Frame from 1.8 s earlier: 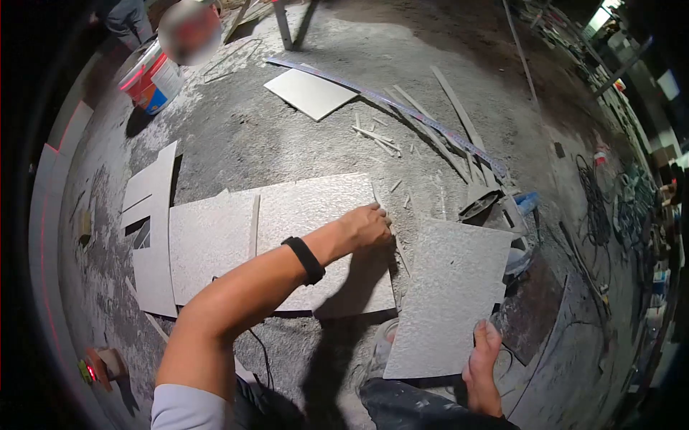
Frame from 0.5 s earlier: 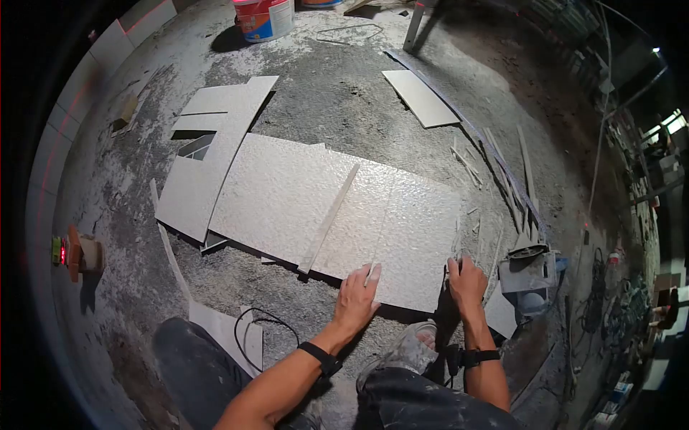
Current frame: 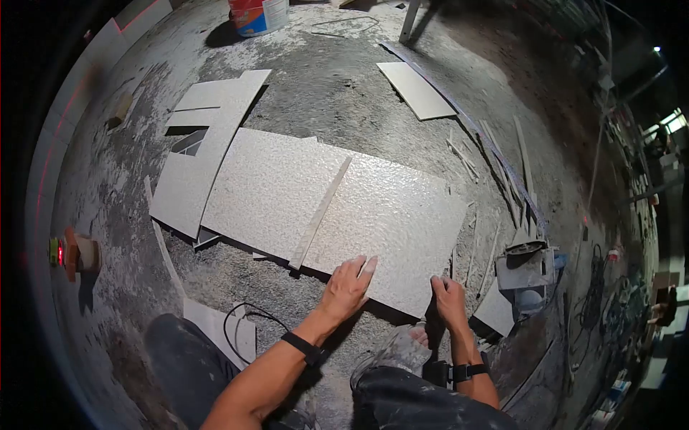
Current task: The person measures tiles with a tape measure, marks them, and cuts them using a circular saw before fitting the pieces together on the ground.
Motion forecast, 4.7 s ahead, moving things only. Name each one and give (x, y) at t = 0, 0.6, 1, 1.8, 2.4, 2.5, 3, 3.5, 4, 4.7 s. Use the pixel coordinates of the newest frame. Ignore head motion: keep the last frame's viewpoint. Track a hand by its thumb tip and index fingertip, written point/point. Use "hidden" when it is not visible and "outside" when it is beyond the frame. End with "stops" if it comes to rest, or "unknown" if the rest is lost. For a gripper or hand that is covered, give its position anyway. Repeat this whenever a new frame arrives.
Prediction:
rectangular white textured tile piece: (415, 245) (409, 245) (406, 243) (399, 243) (399, 243) (399, 243) (399, 243) (399, 243) (399, 243) (412, 246)
small tape measure: (444, 281) (465, 204) (464, 202) (406, 170) (401, 169) (401, 169) (398, 169) (397, 169) (435, 175) (579, 267)
left hand: (365, 294)/(372, 260) (361, 298)/(356, 280) (361, 297)/(357, 272) (349, 287)/(349, 287) (348, 287)/(348, 289) (348, 287)/(348, 289) (349, 287)/(348, 290) (349, 288)/(349, 290) (356, 295)/(345, 290) (402, 243)/(436, 224)
right hand: (437, 275)/(441, 284) (451, 209)/(465, 201) (450, 207)/(461, 199) (399, 172)/(413, 168) (403, 168)/(405, 167) (402, 168)/(405, 167) (402, 166)/(402, 167) (400, 162)/(400, 165) (425, 180)/(433, 177) (578, 261)/(578, 261)

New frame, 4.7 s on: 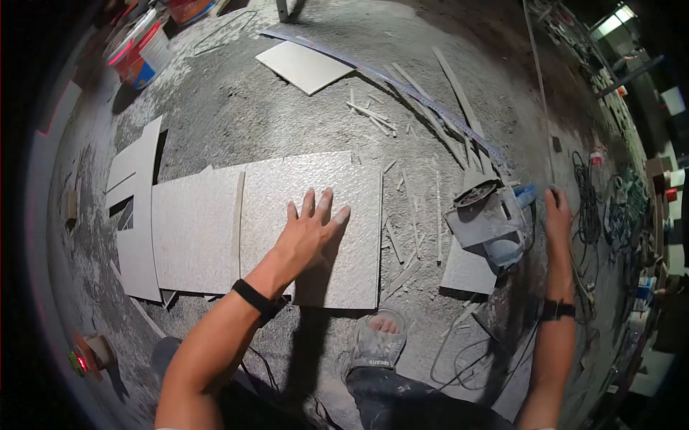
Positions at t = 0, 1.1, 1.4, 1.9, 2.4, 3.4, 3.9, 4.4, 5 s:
rectangular white textured tile piece: (338, 236) (343, 237) (342, 238) (339, 237) (339, 236) (341, 235) (338, 236) (317, 232) (329, 237)
blue-handled circular saw: (490, 220) (479, 279) (455, 253) (438, 189) (426, 170) (421, 265) (418, 325) (465, 304) (448, 237)
left hand: (320, 241)/(347, 208) (316, 243)/(347, 208) (318, 254)/(346, 208) (316, 241)/(346, 207) (318, 239)/(348, 207) (322, 237)/(345, 209) (319, 242)/(346, 209) (318, 249)/(356, 226) (308, 313)/(321, 257)
right hand: (551, 190)/(551, 188) (512, 285)/(507, 272) (482, 260)/(483, 251) (451, 205)/(456, 196) (437, 182)/(443, 177) (430, 287)/(434, 280) (428, 347)/(432, 337) (481, 332)/(485, 316) (472, 258)/(474, 241)

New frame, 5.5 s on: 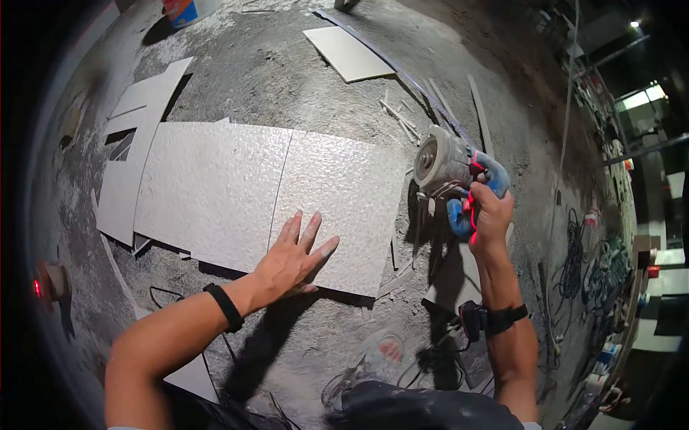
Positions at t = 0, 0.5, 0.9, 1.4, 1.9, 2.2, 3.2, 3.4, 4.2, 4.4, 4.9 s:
blue-handled circular saw: (454, 172) (444, 165) (441, 164) (438, 164) (434, 164) (433, 163) (431, 180) (430, 185) (425, 200) (424, 204) (422, 216)
right hand: (474, 183)/(478, 171) (463, 173)/(468, 154) (463, 170)/(464, 162) (457, 172)/(463, 153) (458, 170)/(459, 164) (455, 171)/(456, 166) (452, 192)/(457, 179) (451, 196)/(457, 185) (448, 212)/(454, 202) (447, 216)/(453, 207) (446, 229)/(450, 213)

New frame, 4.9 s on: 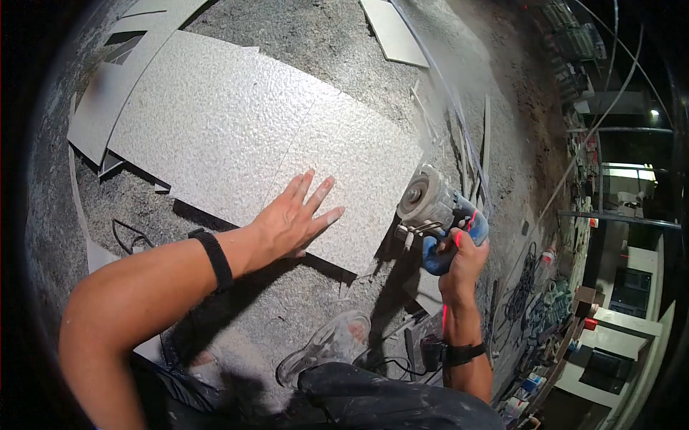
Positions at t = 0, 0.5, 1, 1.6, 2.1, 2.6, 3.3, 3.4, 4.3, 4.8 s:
blue-handled circular saw: (437, 211) (432, 222) (429, 232) (423, 242) (417, 252) (411, 263) (418, 253) (418, 252) (406, 269) (410, 263)
right hand: (458, 229)/(462, 216) (452, 240)/(458, 230) (446, 250)/(452, 244) (440, 262)/(445, 254) (437, 273)/(444, 267) (429, 284)/(435, 279) (437, 274)/(441, 268) (435, 274)/(440, 267) (427, 289)/(432, 282) (431, 285)/(435, 279)

